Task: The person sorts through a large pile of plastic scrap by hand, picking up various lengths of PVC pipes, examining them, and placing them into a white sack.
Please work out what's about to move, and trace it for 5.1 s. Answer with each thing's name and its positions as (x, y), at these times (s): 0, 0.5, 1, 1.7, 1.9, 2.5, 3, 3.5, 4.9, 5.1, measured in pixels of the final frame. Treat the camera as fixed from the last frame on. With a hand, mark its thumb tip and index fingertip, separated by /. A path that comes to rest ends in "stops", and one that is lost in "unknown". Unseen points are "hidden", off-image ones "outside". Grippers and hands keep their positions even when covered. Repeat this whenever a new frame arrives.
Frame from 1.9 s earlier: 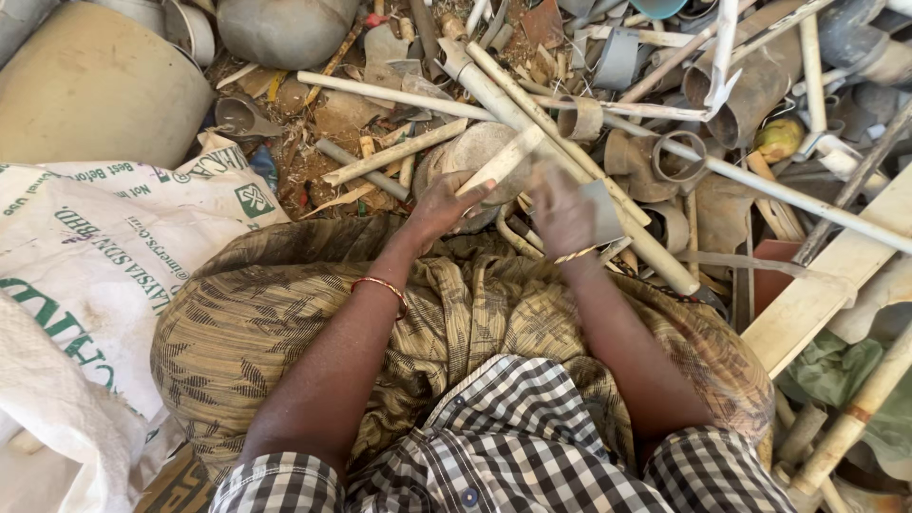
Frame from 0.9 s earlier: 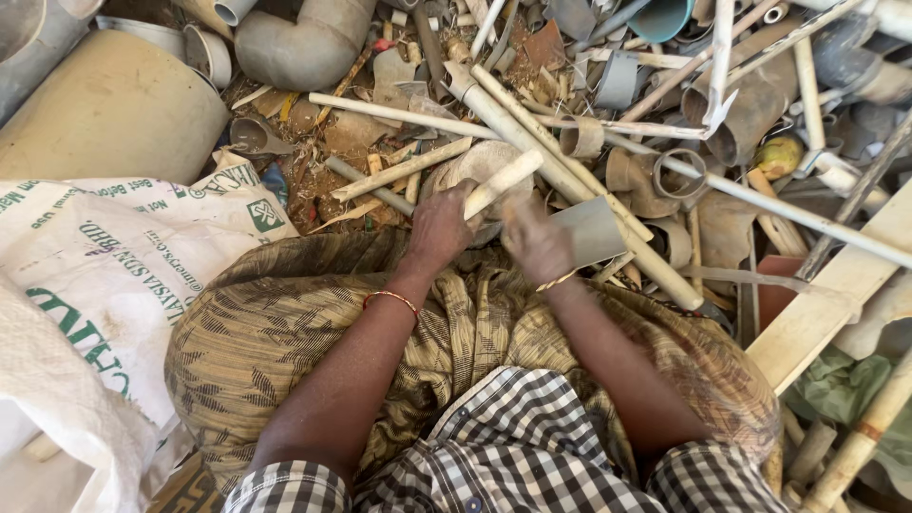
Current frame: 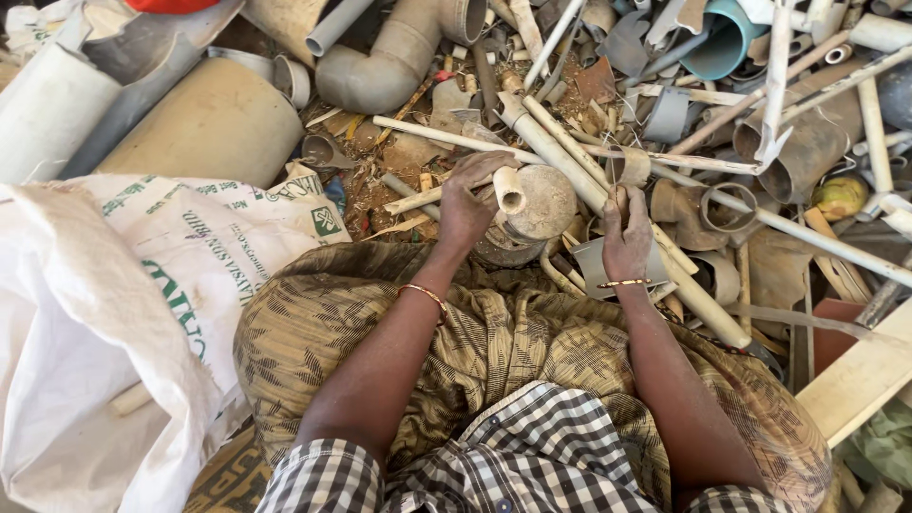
short cream PVC pipe: (507, 190) (517, 194) (525, 200) (534, 194) (537, 191) (535, 189) (533, 187) (534, 184) (539, 194) (541, 194)
knife with wooden handle: (618, 192) (607, 192) (609, 201) (587, 200) (548, 219) (536, 222) (557, 205) (556, 201) (537, 220) (574, 189)
left hand: (515, 190)/(515, 161) (510, 193)/(514, 168) (543, 217)/(534, 191) (523, 222)/(500, 192) (525, 229)/(504, 194) (518, 235)/(506, 208) (513, 235)/(507, 199) (522, 233)/(508, 205) (516, 236)/(506, 203) (513, 234)/(503, 201)
right hand: (610, 201)/(620, 187) (597, 204)/(607, 191) (587, 209)/(579, 207) (586, 204)/(585, 204) (546, 227)/(551, 217) (545, 222)/(543, 214) (547, 214)/(543, 212) (550, 217)/(561, 200) (545, 224)/(553, 211) (567, 205)/(570, 199)

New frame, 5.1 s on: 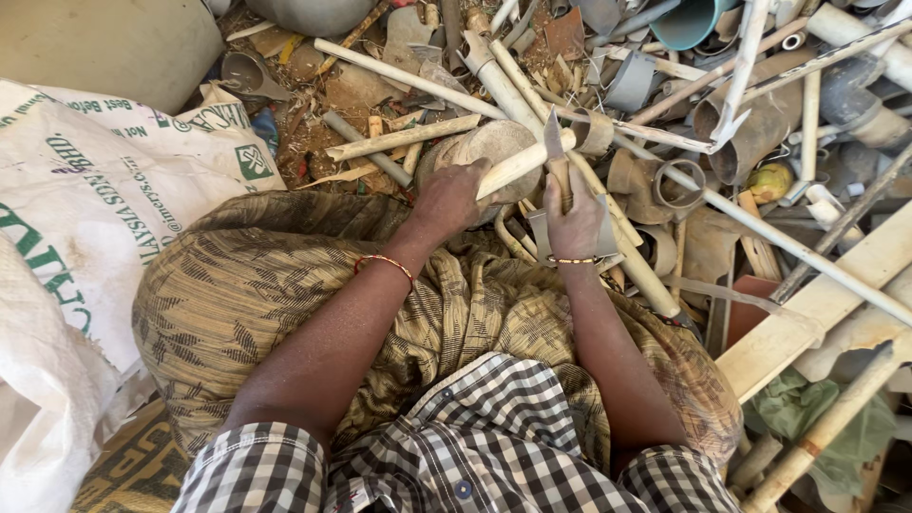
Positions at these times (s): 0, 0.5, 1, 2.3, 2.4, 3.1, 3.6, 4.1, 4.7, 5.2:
short cream PVC pipe: (523, 162) (524, 163) (518, 162) (521, 163) (526, 163) (523, 160) (523, 159) (524, 160) (522, 129) (521, 157)
knife with wooden handle: (557, 161) (505, 187) (569, 161) (547, 180) (510, 190) (550, 179) (539, 184) (524, 196) (538, 193) (514, 193)
left hand: (489, 202)/(481, 165) (482, 200)/(481, 174) (496, 204)/(483, 164) (470, 194)/(479, 160) (472, 189)/(481, 156) (494, 202)/(480, 158) (503, 202)/(484, 173) (492, 203)/(483, 161) (504, 178)/(480, 136) (492, 198)/(485, 161)
right hand: (548, 177)/(550, 171) (517, 198)/(526, 187) (553, 178)/(552, 178) (534, 190)/(541, 187) (521, 197)/(530, 191) (536, 185)/(542, 176) (538, 185)/(541, 173) (537, 188)/(537, 184) (547, 186)/(543, 179) (526, 197)/(528, 184)

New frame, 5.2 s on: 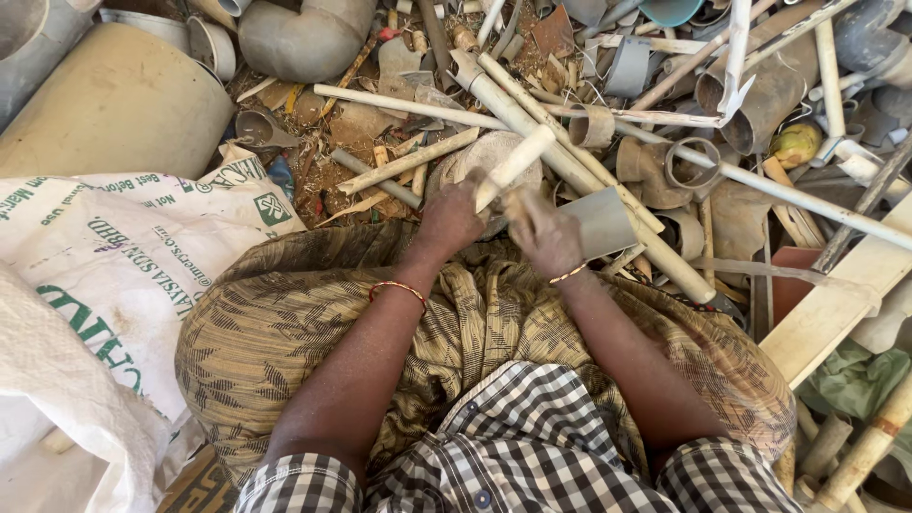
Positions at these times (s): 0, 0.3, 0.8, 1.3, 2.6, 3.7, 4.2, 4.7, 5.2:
short cream PVC pipe: (513, 167) (514, 177) (512, 173) (510, 178) (501, 178) (505, 167) (503, 188) stops
knife with wooden handle: (510, 202) (510, 206) (523, 201) (550, 178) (507, 199) (577, 165) (561, 183) (554, 181) (543, 184)
left hand: (490, 210)/(479, 176) (488, 211)/(479, 182) (468, 212)/(472, 173) (468, 207)/(471, 184) (488, 210)/(474, 174) (501, 204)/(486, 176) (517, 204)/(514, 170) (496, 203)/(470, 187) (490, 212)/(468, 212)
right hand: (521, 204)/(523, 191) (517, 205)/(524, 193) (520, 210)/(528, 193) (534, 187)/(541, 189) (515, 203)/(520, 193) (567, 171)/(568, 176) (535, 202)/(559, 167) (548, 201)/(565, 172) (532, 198)/(529, 190)

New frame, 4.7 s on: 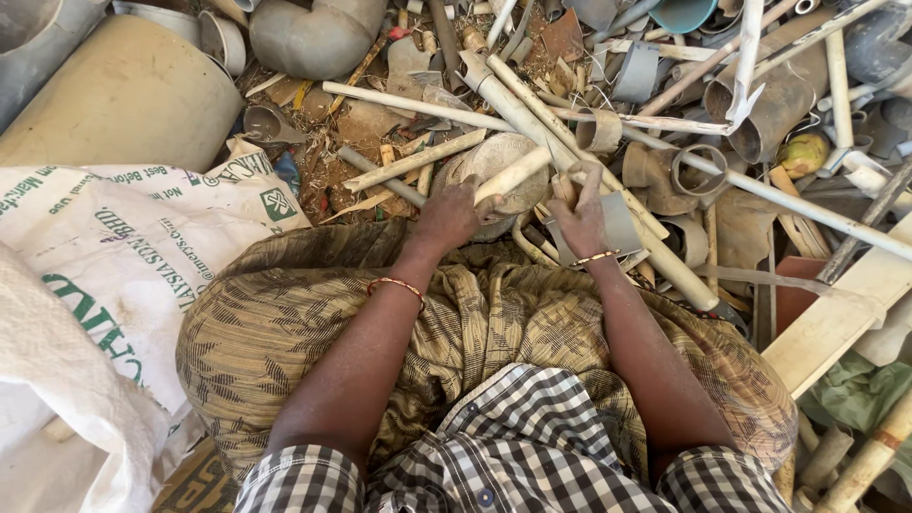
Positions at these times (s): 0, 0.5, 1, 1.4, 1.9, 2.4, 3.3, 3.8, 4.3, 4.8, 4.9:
knife with wooden handle: (560, 177) (548, 180) (532, 186) (517, 199) (536, 182) (510, 205) (511, 199) (538, 181) (536, 179) (523, 197) (542, 180)
left hand: (501, 198)/(475, 182) (495, 207)/(472, 207) (489, 199)/(467, 183) (490, 196)/(472, 180) (491, 199)/(465, 188) (478, 204)/(456, 182) (481, 202)/(459, 172) (470, 207)/(459, 182) (474, 215)/(455, 198) (464, 203)/(458, 190) (454, 203)/(454, 190)
right hand: (553, 197)/(571, 169) (537, 193)/(535, 186) (524, 198)/(529, 181) (519, 202)/(529, 184) (528, 195)/(532, 189) (513, 205)/(518, 185) (515, 196)/(521, 190) (530, 190)/(537, 176) (529, 189)/(537, 176) (525, 191)/(529, 191) (533, 188)/(538, 188)

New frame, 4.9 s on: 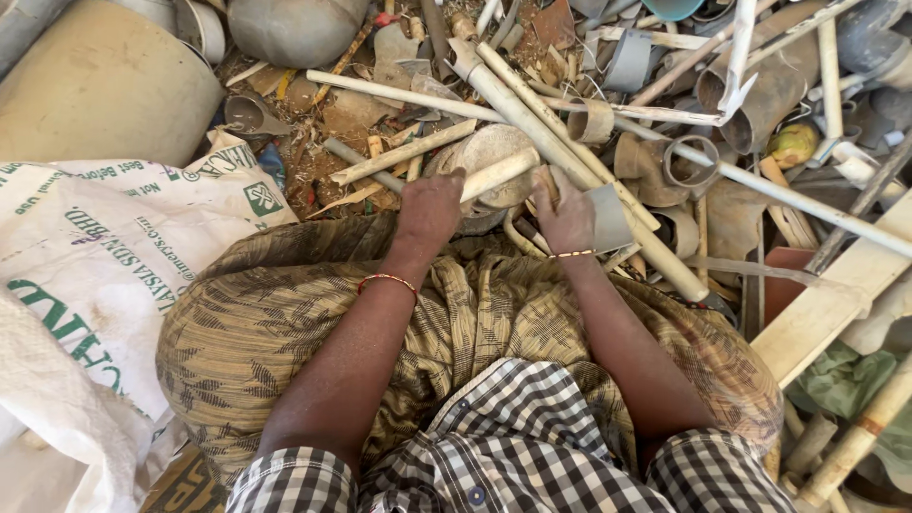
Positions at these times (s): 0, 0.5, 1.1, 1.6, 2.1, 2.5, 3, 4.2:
knife with wooden handle: (543, 174) (543, 177) (530, 184) (525, 183) (516, 181) (540, 175) (517, 189) (551, 170)
left hand: (454, 197)/(454, 183) (455, 194)/(454, 180) (491, 210)/(469, 193) (458, 201)/(458, 175) (450, 189)/(457, 173) (447, 192)/(454, 177) (494, 196)/(469, 174) (492, 204)/(467, 172)
right hand: (534, 182)/(539, 182) (533, 182)/(539, 178) (525, 189)/(527, 182) (525, 182)/(529, 175) (521, 184)/(525, 180) (532, 177)/(537, 173) (527, 191)/(534, 178) (546, 174)/(557, 168)

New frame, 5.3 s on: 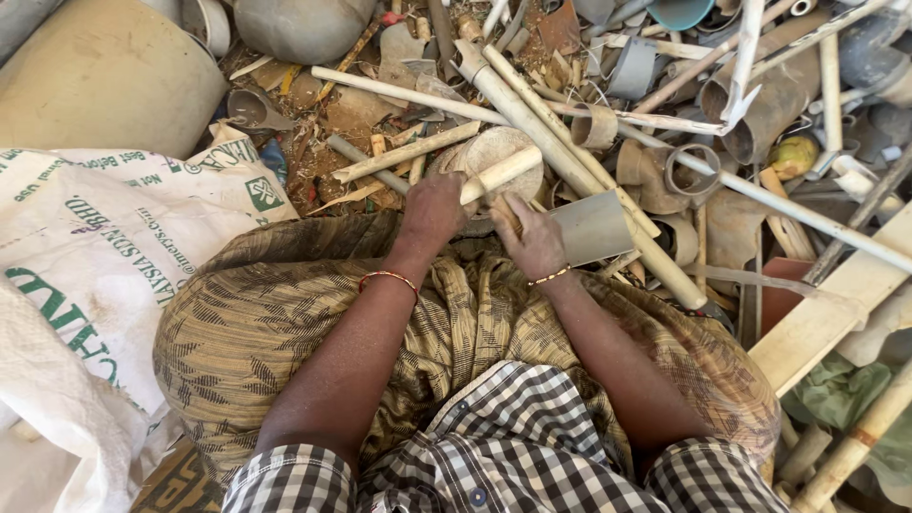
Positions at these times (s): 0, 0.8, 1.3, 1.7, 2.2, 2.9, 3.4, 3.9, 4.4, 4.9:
knife with wooden handle: (499, 201) (550, 172) (523, 186) (553, 171) (538, 188) (536, 183) (548, 174) (548, 173) (527, 182) (530, 183)
left hand: (475, 204)/(459, 190) (468, 209)/(461, 171) (486, 200)/(468, 172) (465, 195)/(463, 164) (471, 192)/(464, 159) (473, 202)/(463, 151) (490, 194)/(466, 171) (477, 196)/(466, 157) stops
right hand: (506, 202)/(508, 198) (534, 180)/(538, 179) (523, 188)/(531, 179) (541, 176)/(542, 184) (538, 180)/(549, 178) (532, 183)/(540, 173) (537, 175)/(535, 179) (538, 176)/(543, 176) (531, 181)/(532, 187) (528, 182)/(535, 177)

